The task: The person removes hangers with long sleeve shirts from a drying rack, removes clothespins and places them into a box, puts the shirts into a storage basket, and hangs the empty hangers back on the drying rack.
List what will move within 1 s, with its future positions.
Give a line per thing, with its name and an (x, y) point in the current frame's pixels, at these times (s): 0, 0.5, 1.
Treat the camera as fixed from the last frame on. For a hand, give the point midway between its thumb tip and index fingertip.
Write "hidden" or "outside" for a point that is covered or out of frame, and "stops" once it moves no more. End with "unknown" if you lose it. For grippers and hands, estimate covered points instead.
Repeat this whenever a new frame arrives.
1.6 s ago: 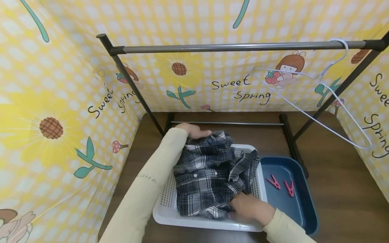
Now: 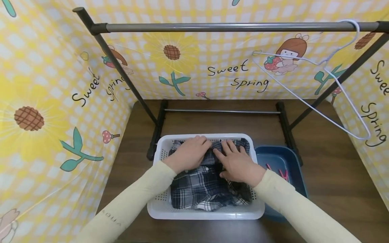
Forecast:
left hand: (202, 149) (191, 169) (208, 190)
right hand: (210, 162) (212, 171) (215, 166)

